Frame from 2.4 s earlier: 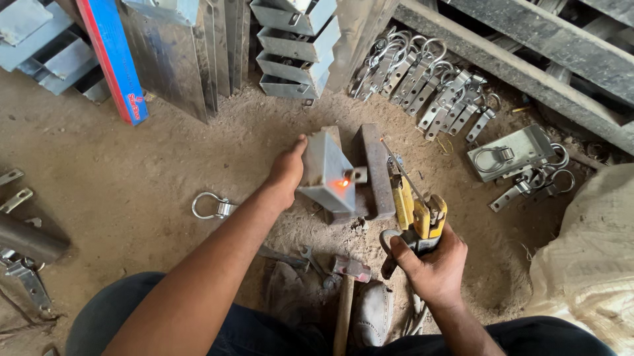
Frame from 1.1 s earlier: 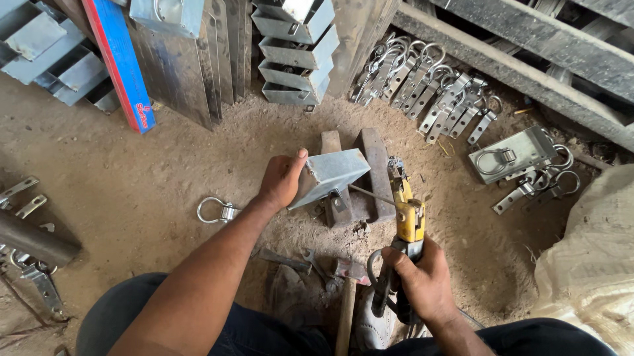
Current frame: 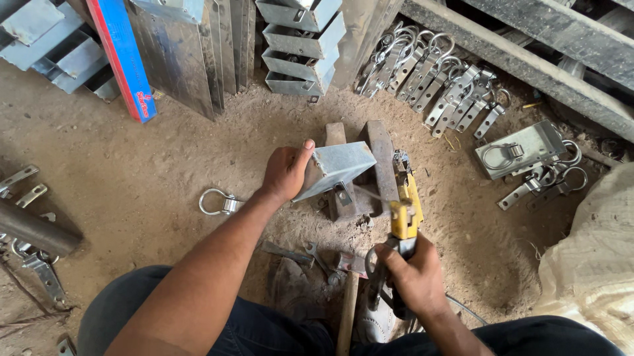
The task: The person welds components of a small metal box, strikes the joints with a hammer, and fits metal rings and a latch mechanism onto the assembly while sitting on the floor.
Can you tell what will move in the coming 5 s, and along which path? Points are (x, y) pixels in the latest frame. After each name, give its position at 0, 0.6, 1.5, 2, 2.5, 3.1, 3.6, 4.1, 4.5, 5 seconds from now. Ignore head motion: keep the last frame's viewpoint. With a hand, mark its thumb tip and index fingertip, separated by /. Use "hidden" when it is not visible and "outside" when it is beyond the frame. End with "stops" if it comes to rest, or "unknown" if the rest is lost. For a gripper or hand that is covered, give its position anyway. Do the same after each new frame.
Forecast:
galvanized metal box with welded lug: (335, 169) (334, 169) (335, 167) (336, 168) (337, 168) (336, 167) (338, 168) (342, 169) (346, 174) (328, 184)
yellow and black welding electrode holder with rod: (402, 235) (403, 235) (398, 235) (397, 236) (408, 234) (399, 235) (439, 232) (442, 227) (454, 224) (420, 224)
left hand: (310, 143)/(302, 169) (310, 143)/(300, 172) (311, 143)/(304, 171) (312, 146)/(311, 168) (312, 143)/(302, 169) (310, 143)/(307, 171) (313, 143)/(304, 168) (325, 140)/(313, 167) (308, 130)/(318, 163) (304, 152)/(301, 167)
right hand: (378, 248)/(390, 248) (381, 249)/(392, 251) (377, 248)/(387, 249) (378, 251)/(384, 250) (385, 248)/(394, 246) (379, 248)/(386, 248) (417, 238)/(414, 239) (417, 226)/(419, 233) (427, 224)/(430, 227) (393, 229)/(404, 228)

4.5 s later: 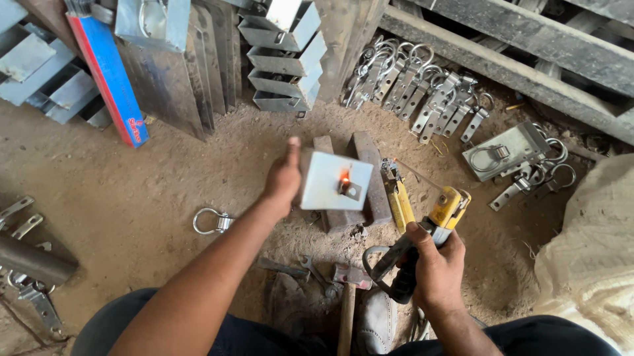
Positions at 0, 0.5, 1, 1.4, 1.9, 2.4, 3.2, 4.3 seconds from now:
galvanized metal box with welded lug: (335, 181) (320, 192) (316, 195) stops
yellow and black welding electrode holder with rod: (440, 224) (408, 226) (370, 234) (360, 237) (362, 235) (358, 234) (360, 234) (370, 231)
left hand: (295, 141)/(307, 172) (294, 163)/(293, 177) (278, 176)/(294, 189) (278, 180)/(295, 194) (279, 181)/(299, 193) (279, 179)/(303, 191) (280, 178)/(305, 195) (279, 177)/(294, 193)
right hand: (413, 226)/(417, 228) (381, 233)/(393, 231) (346, 245)/(357, 241) (336, 248)/(346, 249) (338, 244)/(351, 243) (335, 243)/(344, 243) (336, 245)/(345, 251) (343, 241)/(355, 239)

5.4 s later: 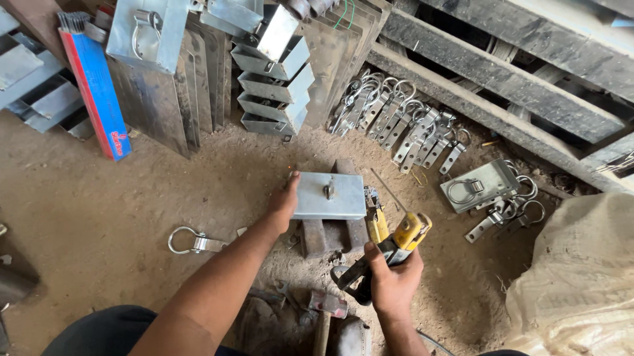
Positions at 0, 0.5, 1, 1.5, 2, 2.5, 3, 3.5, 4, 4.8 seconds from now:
yellow and black welding electrode holder with rod: (401, 243) (377, 243) (363, 242) (366, 237) (365, 241) (367, 241) (365, 243) (365, 245) (372, 245) (380, 226)
left hand: (298, 173)/(296, 182) (310, 198)/(304, 187) (344, 294)/(334, 274) (345, 287)/(337, 264) (341, 288)/(336, 272) (337, 279)/(338, 269) (339, 284)/(337, 274) (338, 279)/(337, 271) (342, 287)/(341, 267) (352, 272)/(352, 257)
right hand: (371, 245)/(384, 242) (349, 248)/(364, 243) (338, 249)/(355, 247) (340, 244)/(358, 242) (339, 249)/(358, 247) (342, 249)/(358, 237) (339, 250)/(358, 249) (339, 248)/(353, 245) (347, 247)/(355, 253) (351, 247)/(368, 237)

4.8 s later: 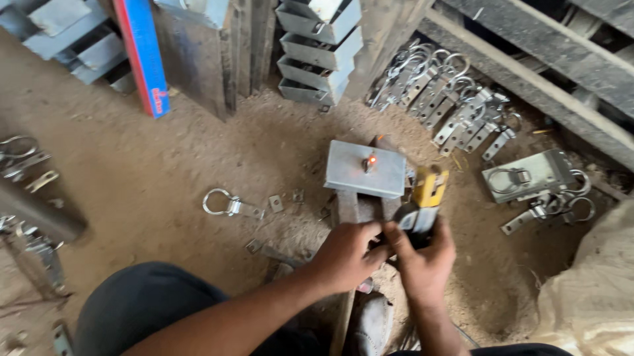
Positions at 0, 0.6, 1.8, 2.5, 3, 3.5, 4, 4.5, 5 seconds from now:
yellow and black welding electrode holder with rod: (424, 206) (465, 205) (474, 210) (455, 206) (435, 201) (402, 210) (447, 204) (452, 203) (440, 204)
small flat metal tab with a hole: (276, 204) hidden (304, 159) (325, 193) (329, 186) (331, 189) (354, 168) (352, 194) (319, 186)
left hand: (391, 250)/(390, 235) (270, 202)/(266, 195) (301, 158)/(297, 156) (331, 193)/(322, 175) (328, 193)/(321, 190) (328, 193)/(322, 190) (350, 181)/(346, 162) (351, 191)/(350, 172) (325, 186)/(304, 165)
right hand: (391, 225)/(408, 216) (424, 222)/(449, 211) (432, 224)/(457, 211) (418, 224)/(438, 215) (400, 222)/(421, 212) (374, 234)/(391, 223) (414, 223)/(431, 214) (418, 222)/(433, 216) (408, 224)/(424, 213)

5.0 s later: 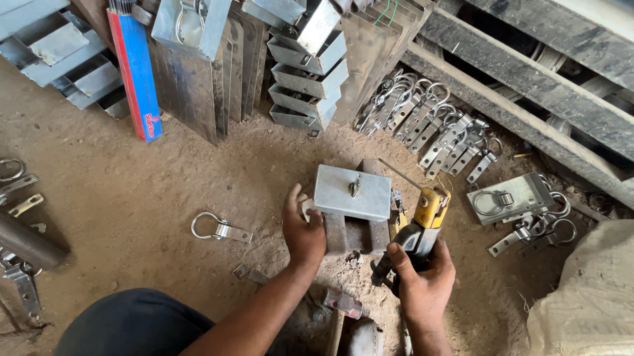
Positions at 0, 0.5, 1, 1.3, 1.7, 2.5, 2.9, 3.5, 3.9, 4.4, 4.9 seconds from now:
yellow and black welding electrode holder with rod: (424, 226) (422, 225) (408, 228) (386, 234) (377, 235) (364, 236) (367, 236) (366, 237) (362, 237) (361, 237) (369, 235)
small flat metal tab with a hole: (308, 207) (303, 201) (324, 209) (321, 211) (322, 211) (323, 212) stops
left hand: (315, 207)/(294, 186) (314, 206)/(302, 197) (323, 217)/(301, 199) (319, 219)/(299, 206) (318, 218)/(309, 220) (321, 219)/(308, 224) stops
right hand: (393, 246)/(410, 236) (390, 245)/(406, 239) (377, 250)/(395, 239) (362, 259)/(383, 256) (352, 261)/(374, 256) (339, 261)/(366, 260) (341, 260)/(362, 255) (343, 259)/(364, 260) (338, 260)/(360, 256) (339, 262)/(359, 258) (347, 257)/(361, 251)

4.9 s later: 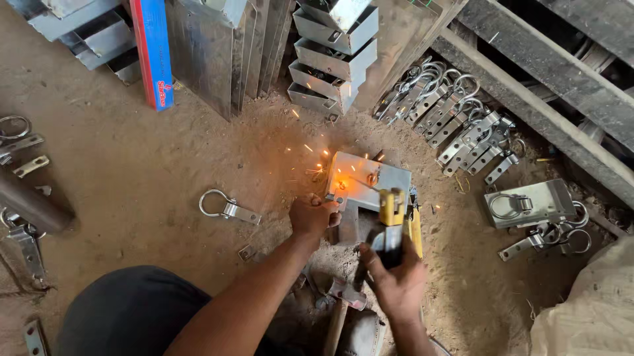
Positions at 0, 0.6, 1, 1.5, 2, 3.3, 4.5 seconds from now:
right hand: (365, 247)/(379, 240) (357, 247)/(379, 248) (356, 249)/(376, 247) (363, 250)/(376, 250) (355, 247)/(373, 245) (379, 242)/(379, 238) (351, 247)/(371, 244)

